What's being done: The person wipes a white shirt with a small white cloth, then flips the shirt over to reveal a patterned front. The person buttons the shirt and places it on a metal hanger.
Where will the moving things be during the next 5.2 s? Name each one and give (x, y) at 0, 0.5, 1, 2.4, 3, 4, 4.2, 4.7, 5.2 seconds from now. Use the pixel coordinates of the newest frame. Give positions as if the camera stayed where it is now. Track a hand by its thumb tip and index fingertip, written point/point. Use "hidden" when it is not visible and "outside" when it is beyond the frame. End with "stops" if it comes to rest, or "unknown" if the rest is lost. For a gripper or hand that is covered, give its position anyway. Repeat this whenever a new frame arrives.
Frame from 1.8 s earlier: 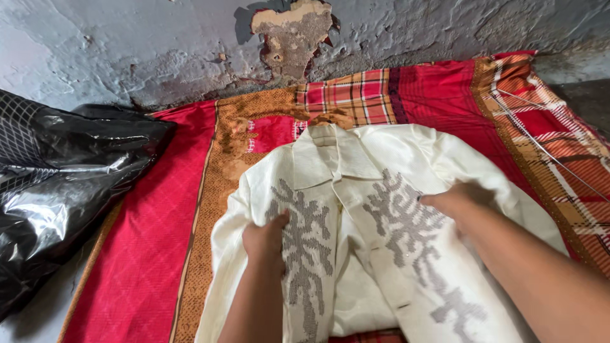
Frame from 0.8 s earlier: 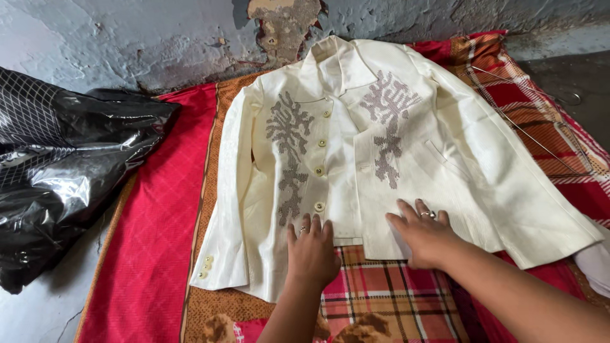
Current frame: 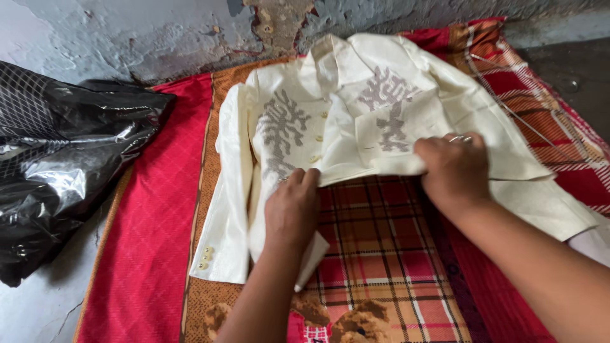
cream embroidered shirt: (348, 143) (359, 188) (357, 182) (365, 165) (356, 173) (367, 174) (369, 183) (364, 164) (352, 162)
left hand: (312, 190)/(314, 179) (329, 259)/(322, 237) (283, 230)/(276, 235) (319, 245)/(302, 248) (276, 253)/(243, 243) (325, 228)/(311, 217) (350, 175)/(359, 184) (351, 86)/(344, 62) (328, 107)/(321, 103)
right hand: (440, 164)/(424, 160) (425, 245)/(404, 226) (325, 207)/(347, 192) (386, 181)/(396, 172) (374, 219)/(380, 196) (455, 169)/(456, 155) (446, 161)/(447, 152) (420, 192)/(408, 182) (392, 210)/(385, 205)

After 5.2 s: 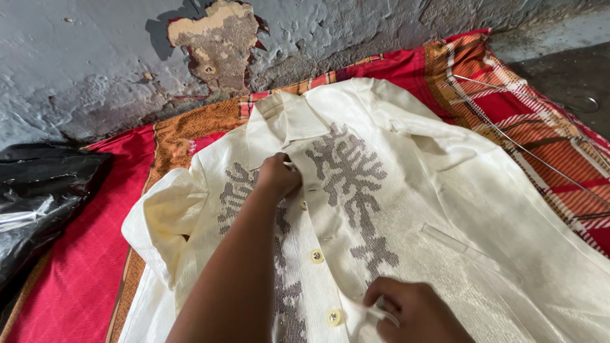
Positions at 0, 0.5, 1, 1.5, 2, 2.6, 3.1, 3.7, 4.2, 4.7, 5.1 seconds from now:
cream embroidered shirt: (329, 243) (328, 240) (333, 237) (349, 264) (332, 264) (328, 261) (328, 259) (331, 253) (330, 255) (316, 250) (321, 236)
left hand: (297, 167)/(289, 161) (284, 142)/(275, 139) (320, 236)/(299, 219) outside/(341, 322) (358, 329)/(346, 301) (352, 319)/(338, 315) (345, 311)/(340, 312) (346, 305)/(346, 311) (350, 305)/(349, 306) (339, 314)/(312, 278) (302, 264)/(293, 253)
right hand: (386, 325)/(376, 314) (395, 328)/(371, 294) outside/(370, 308) outside/(394, 327) (376, 335)/(370, 309) (387, 315)/(382, 300) (383, 308)/(375, 302) (382, 309)/(382, 305) (386, 290)/(380, 291) (327, 282)/(334, 254) (336, 254)/(337, 238)

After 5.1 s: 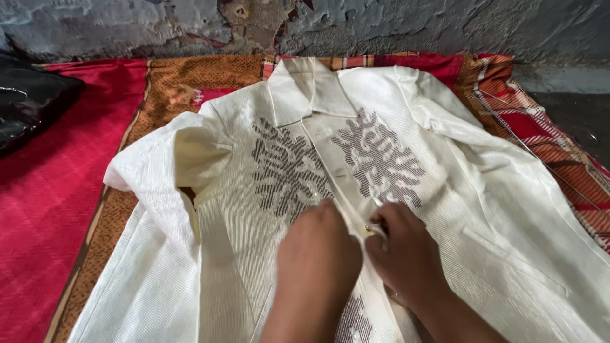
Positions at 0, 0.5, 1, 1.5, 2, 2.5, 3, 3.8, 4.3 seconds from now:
left hand: (341, 237)/(328, 224) (368, 232)/(358, 225) (356, 232)/(359, 222) (361, 226)/(359, 225) (368, 224)/(360, 224) (364, 218)/(354, 224) (355, 217)/(351, 221) (370, 229)/(360, 230) (371, 232)/(367, 228)
right hand: (371, 233)/(374, 216) (389, 224)/(382, 220) (389, 228)/(384, 222) (383, 228)/(377, 221) (371, 235)/(374, 230) (368, 233)/(375, 230) (370, 229)/(379, 223) (378, 224)/(380, 222) (382, 214)/(373, 212)

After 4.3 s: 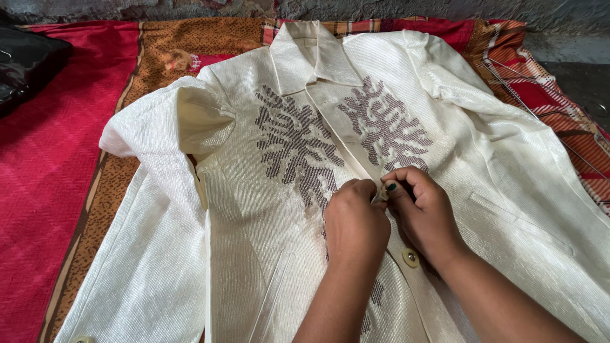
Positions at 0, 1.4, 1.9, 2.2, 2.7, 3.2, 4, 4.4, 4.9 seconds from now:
cream embroidered shirt: (370, 176) (358, 186) (361, 190) (364, 187) (365, 184) (366, 186) (364, 187) (364, 193) (363, 194)
left hand: (378, 204)/(374, 199) (340, 173)/(323, 163) (348, 148)/(342, 149) (345, 149)/(343, 147) (349, 143)/(346, 138) (340, 130)/(341, 142) (344, 143)/(336, 148) (341, 143)/(333, 143) (345, 150)/(334, 147)
right hand: (389, 186)/(380, 184) (357, 152)/(360, 149) (360, 148)/(363, 145) (363, 146)/(368, 141) (364, 146)/(360, 137) (353, 149)/(356, 143) (355, 148)/(357, 146) (354, 157)/(361, 154) (356, 150)/(363, 147)

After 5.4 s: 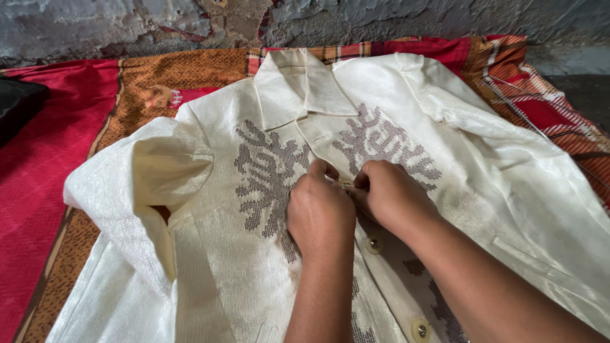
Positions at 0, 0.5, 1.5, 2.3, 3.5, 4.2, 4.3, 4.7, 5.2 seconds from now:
cream embroidered shirt: (367, 233) (362, 236) (363, 232) (363, 233) (365, 234) (337, 226) (334, 222) (337, 211) (333, 198)
left hand: (334, 186)/(330, 179) (334, 185)/(343, 183) (343, 174)/(343, 183) (344, 190)/(332, 175) (328, 188)/(313, 162) (309, 130)/(278, 130) (307, 120)/(279, 120) (317, 142)/(312, 125) (315, 145)/(312, 144)
right hand: (354, 193)/(364, 188) (353, 198)/(358, 181) (356, 190)/(366, 190) (355, 186)/(355, 179) (349, 180)/(343, 169) (317, 165)/(330, 140) (319, 139)/(326, 132) (328, 139)/(332, 139) (328, 139)/(332, 141)

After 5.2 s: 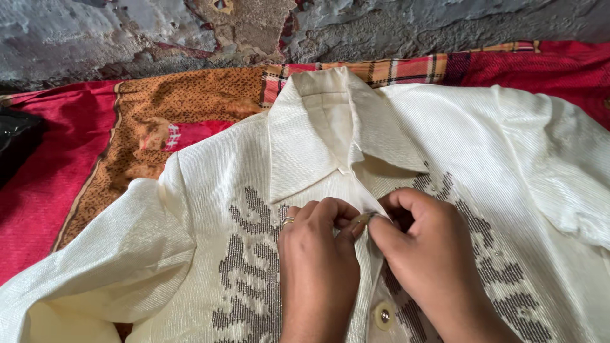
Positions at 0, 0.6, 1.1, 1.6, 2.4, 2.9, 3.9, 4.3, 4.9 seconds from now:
cream embroidered shirt: (374, 276) (368, 269) (382, 288) (382, 288) (382, 288) (379, 291) (416, 263) (406, 266) (379, 267)
metal wire hanger: hidden hidden outside outside outside (494, 186) (500, 111) (413, 114) (430, 166)
left hand: (352, 226)/(347, 225) (338, 223)/(333, 208) (367, 213)/(334, 177) (409, 241)/(381, 188) (408, 241)/(380, 191) (369, 223)/(333, 200) (436, 241)/(437, 225) (405, 238)/(412, 211) (352, 225)/(338, 204)
right hand: (373, 218)/(378, 215) (393, 205)/(391, 197) outside outside (501, 243)/(473, 217) outside outside (506, 110)/(504, 95) (533, 171)/(511, 160)

